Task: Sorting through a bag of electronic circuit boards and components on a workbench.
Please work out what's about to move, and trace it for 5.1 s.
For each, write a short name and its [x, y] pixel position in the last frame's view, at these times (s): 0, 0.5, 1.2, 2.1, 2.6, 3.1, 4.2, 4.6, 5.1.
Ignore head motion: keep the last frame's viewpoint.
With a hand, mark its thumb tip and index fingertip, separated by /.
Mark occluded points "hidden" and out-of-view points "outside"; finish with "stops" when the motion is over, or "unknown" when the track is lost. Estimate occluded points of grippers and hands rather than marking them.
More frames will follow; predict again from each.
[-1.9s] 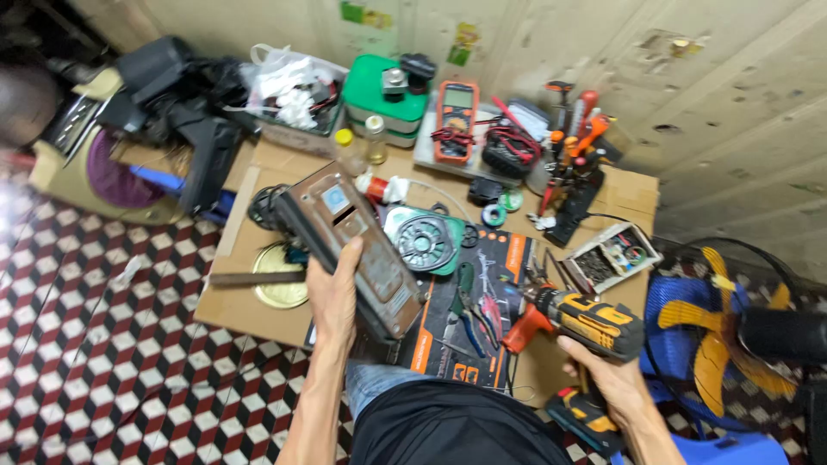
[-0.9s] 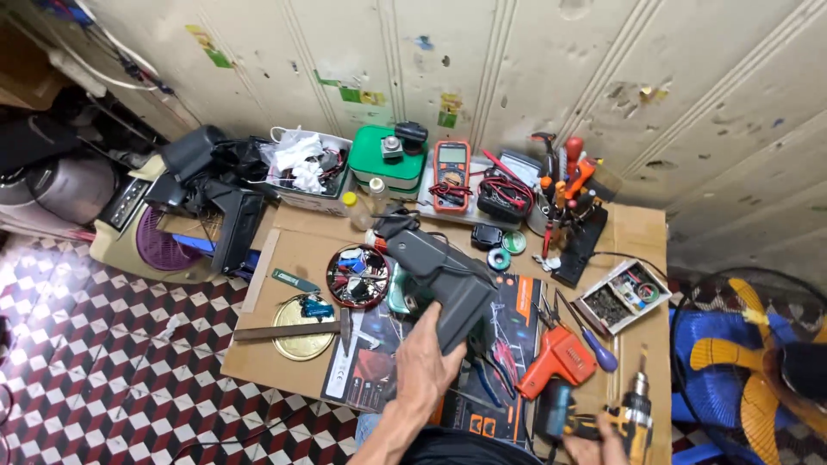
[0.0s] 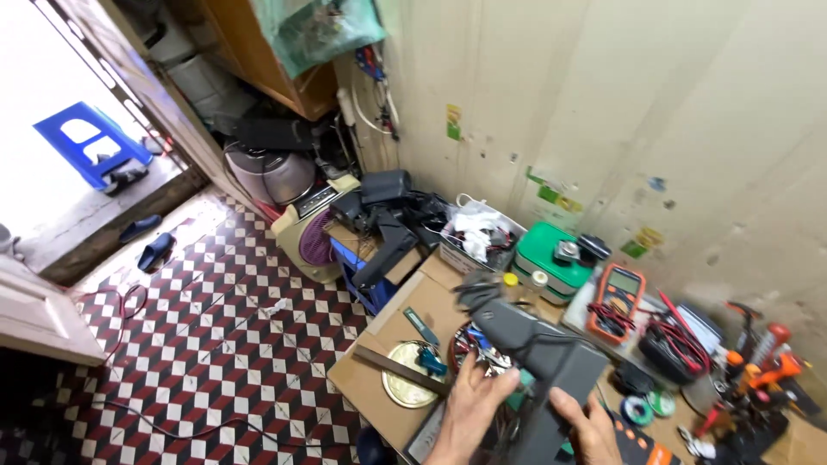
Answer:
dark gray appliance base with rusty underside: [543, 375] [382, 274] [400, 210] [445, 207] [435, 216] stops
green plastic bag of circuit boards: [317, 28] [317, 28] [317, 28] [317, 28] [317, 28] [317, 28] [310, 2] outside [323, 114]
left hand: [510, 374]/[493, 345] [351, 253]/[373, 257] [395, 198]/[397, 206] [423, 205]/[429, 226] [404, 221]/[405, 234] [362, 145]/[370, 155] [300, 71]/[325, 69] [301, 77]/[318, 66] [304, 188]/[339, 177]
right hand: [561, 394]/[558, 373] [393, 282]/[416, 274] [384, 233]/[403, 231] [422, 217]/[444, 224] [410, 234]/[433, 231] [381, 160]/[387, 161] outside outside outside

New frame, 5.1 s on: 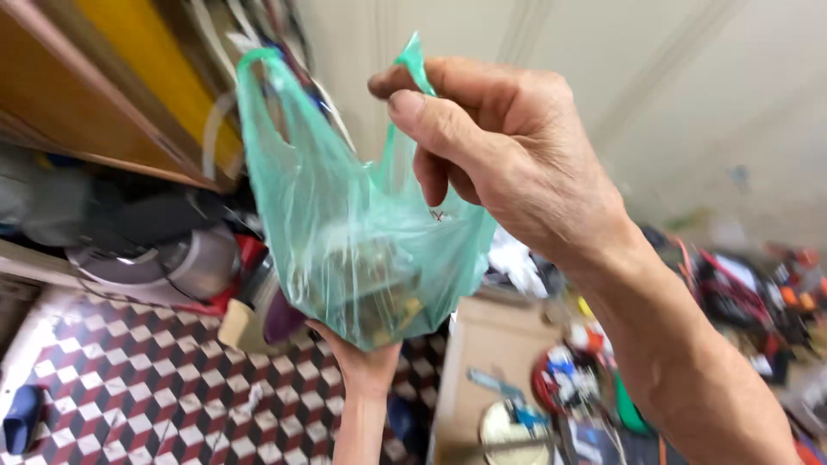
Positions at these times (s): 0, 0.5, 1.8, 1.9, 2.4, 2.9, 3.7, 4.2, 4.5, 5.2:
green plastic bag of circuit boards: [368, 245] [489, 325] [533, 377] [530, 366] [512, 364] [522, 361] [528, 358] [541, 380] [523, 373] [513, 367]
pale blue and clear plastic packets: hidden hidden [590, 366] [590, 366] hidden hidden [507, 323] [564, 308] [607, 353] [542, 229]
left hand: [318, 318]/[359, 280] [407, 340]/[435, 321] [474, 349]/[442, 323] [488, 353]/[459, 320] [508, 343]/[486, 308] [520, 333]/[505, 293] [520, 312]/[506, 271] [516, 311]/[498, 272] [495, 306]/[479, 276] [509, 310]/[496, 317]
right hand: [417, 101]/[385, 92] [619, 359]/[578, 344] [654, 462]/[641, 424] [691, 463]/[703, 410] [492, 361]/[514, 317] [531, 343]/[532, 318] [532, 341]/[535, 303] [602, 361]/[624, 327] [665, 347]/[636, 312] [562, 252]/[578, 216]

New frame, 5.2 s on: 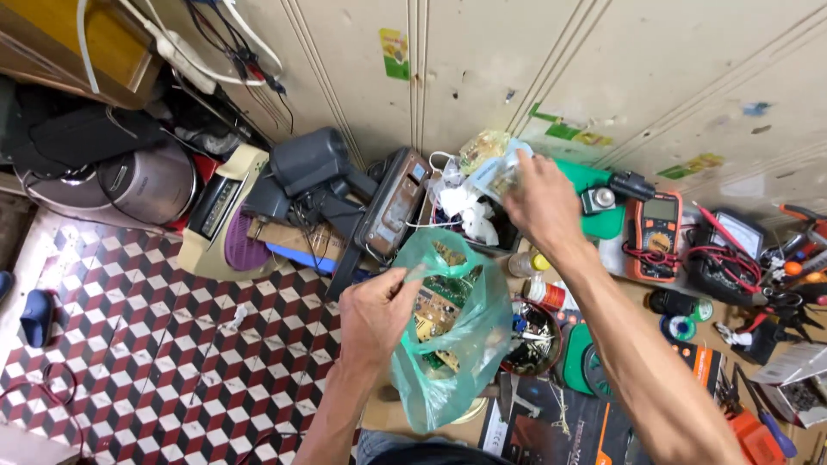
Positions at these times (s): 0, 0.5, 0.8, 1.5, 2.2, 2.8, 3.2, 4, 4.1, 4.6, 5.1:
green plastic bag of circuit boards: [446, 325] [468, 329] [449, 332] [452, 333] [451, 332] [438, 327] stops
pale blue and clear plastic packets: [498, 168] [514, 172] stops
long brown circuit board: hidden hidden hidden hidden [537, 402] [680, 464] outside [637, 368] [642, 364] [623, 404] [625, 460]
black round slotted cover: [600, 371] [600, 371] [600, 371] [600, 371] [600, 371] [600, 371] [646, 377] [514, 411] [517, 414] [532, 414] [357, 398]
left hand: [418, 277]/[405, 284] [414, 292]/[411, 277] [409, 322]/[406, 300] [403, 332]/[405, 307] [401, 310]/[401, 306] [631, 455]/[631, 387] [653, 432]/[667, 359] [550, 454]/[506, 387] [552, 459]/[508, 392] [565, 463]/[512, 390] [423, 439]/[310, 401]
right hand: [504, 200]/[524, 157] [509, 393]/[511, 384] [466, 339]/[469, 323] [455, 333]/[451, 309] [545, 416]/[556, 398] outside outside [627, 365]/[644, 339] [610, 349]/[639, 312] [590, 400]/[609, 346] [471, 427]/[485, 353]

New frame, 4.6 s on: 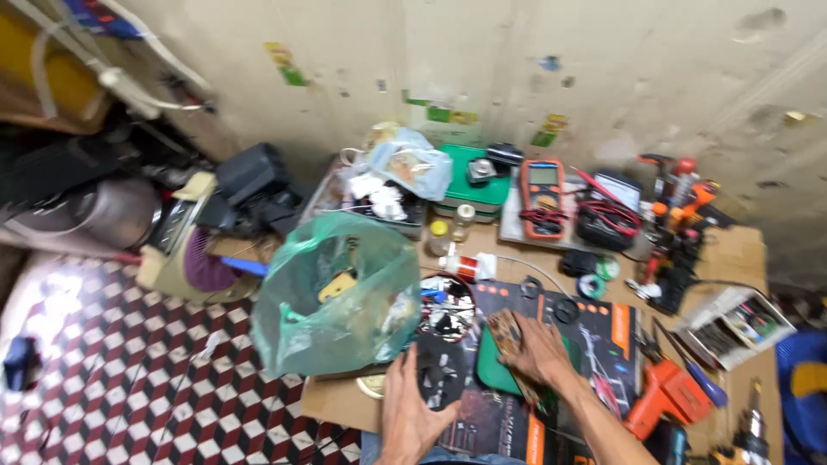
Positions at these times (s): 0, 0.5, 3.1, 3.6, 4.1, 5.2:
green plastic bag of circuit boards: [339, 294] [339, 294] hidden [522, 346] [430, 310] [343, 284]
long brown circuit board: [514, 351] [481, 370] stops
black round slotted cover: [437, 372] [244, 345] [444, 317] [388, 273] [392, 275] hidden
round red tin of small parts: [445, 307] [445, 307] [442, 318] [387, 275] [391, 277] hidden
left hand: [454, 404]/[401, 341] [286, 360]/[185, 328] [402, 293]/[405, 288] [346, 269]/[347, 262] [362, 353]/[354, 344] [345, 323]/[325, 295]
right hand: [500, 361]/[516, 311] [363, 375]/[364, 302] unknown

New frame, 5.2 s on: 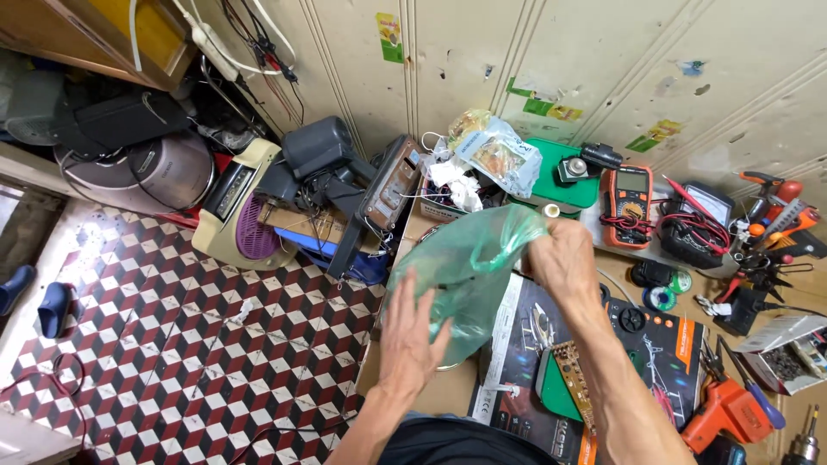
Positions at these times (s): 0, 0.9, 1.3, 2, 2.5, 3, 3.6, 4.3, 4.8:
green plastic bag of circuit boards: [455, 284] [440, 288] [451, 288] [452, 288] [442, 290] [438, 296] [461, 290] stops
pale blue and clear plastic packets: [496, 152] [496, 152] [496, 152] [496, 152] [496, 152] [496, 152] [496, 152] [496, 152] [479, 122]
large yellow circuit board: hidden [442, 270] hidden hidden [433, 303] [435, 324] [370, 314] [333, 209] [399, 180]
left hand: [452, 324]/[433, 292] [477, 386]/[470, 369] [403, 322]/[374, 316] [459, 260]/[456, 227] [434, 296]/[430, 264] [424, 317]/[423, 316] [305, 308]/[314, 300] [287, 229]/[291, 229] [355, 180]/[362, 184]
right hand: [527, 224]/[526, 258] [474, 303]/[471, 295] [492, 285]/[510, 251] [490, 251]/[490, 236] [448, 231]/[442, 224] [453, 230]/[442, 224] [471, 250]/[456, 235] [511, 325]/[502, 328] [490, 169]/[505, 109]

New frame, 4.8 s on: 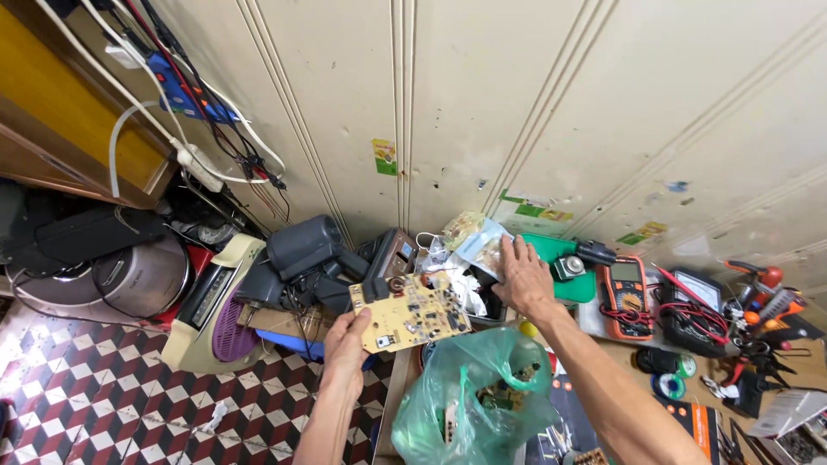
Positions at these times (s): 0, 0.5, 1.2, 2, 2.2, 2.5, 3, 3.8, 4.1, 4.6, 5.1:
green plastic bag of circuit boards: [472, 398] [472, 398] [472, 398] [464, 424] [463, 415] [457, 412] [449, 411] [452, 413] [445, 416] [460, 421] [472, 421]
pale blue and clear plastic packets: [481, 243] [488, 221] [478, 263] stops
large yellow circuit board: [410, 310] [459, 276] [458, 289] stops
long brown circuit board: hidden hidden hidden [457, 426] [457, 426] [453, 421] [445, 413] outside outside outside outside
left hand: [363, 310]/[368, 310] [427, 267]/[427, 269] [487, 422]/[486, 424] [438, 397]/[434, 367] [417, 424]/[427, 391] [466, 456]/[440, 405] [436, 429]/[414, 404] outside/[444, 439] outside/[468, 457] outside outside
right hand: [495, 288]/[506, 232] [519, 259]/[520, 226] [556, 384]/[542, 391] outside outside/[497, 434] [492, 379]/[488, 343] [475, 411]/[464, 413] outside outside outside outside

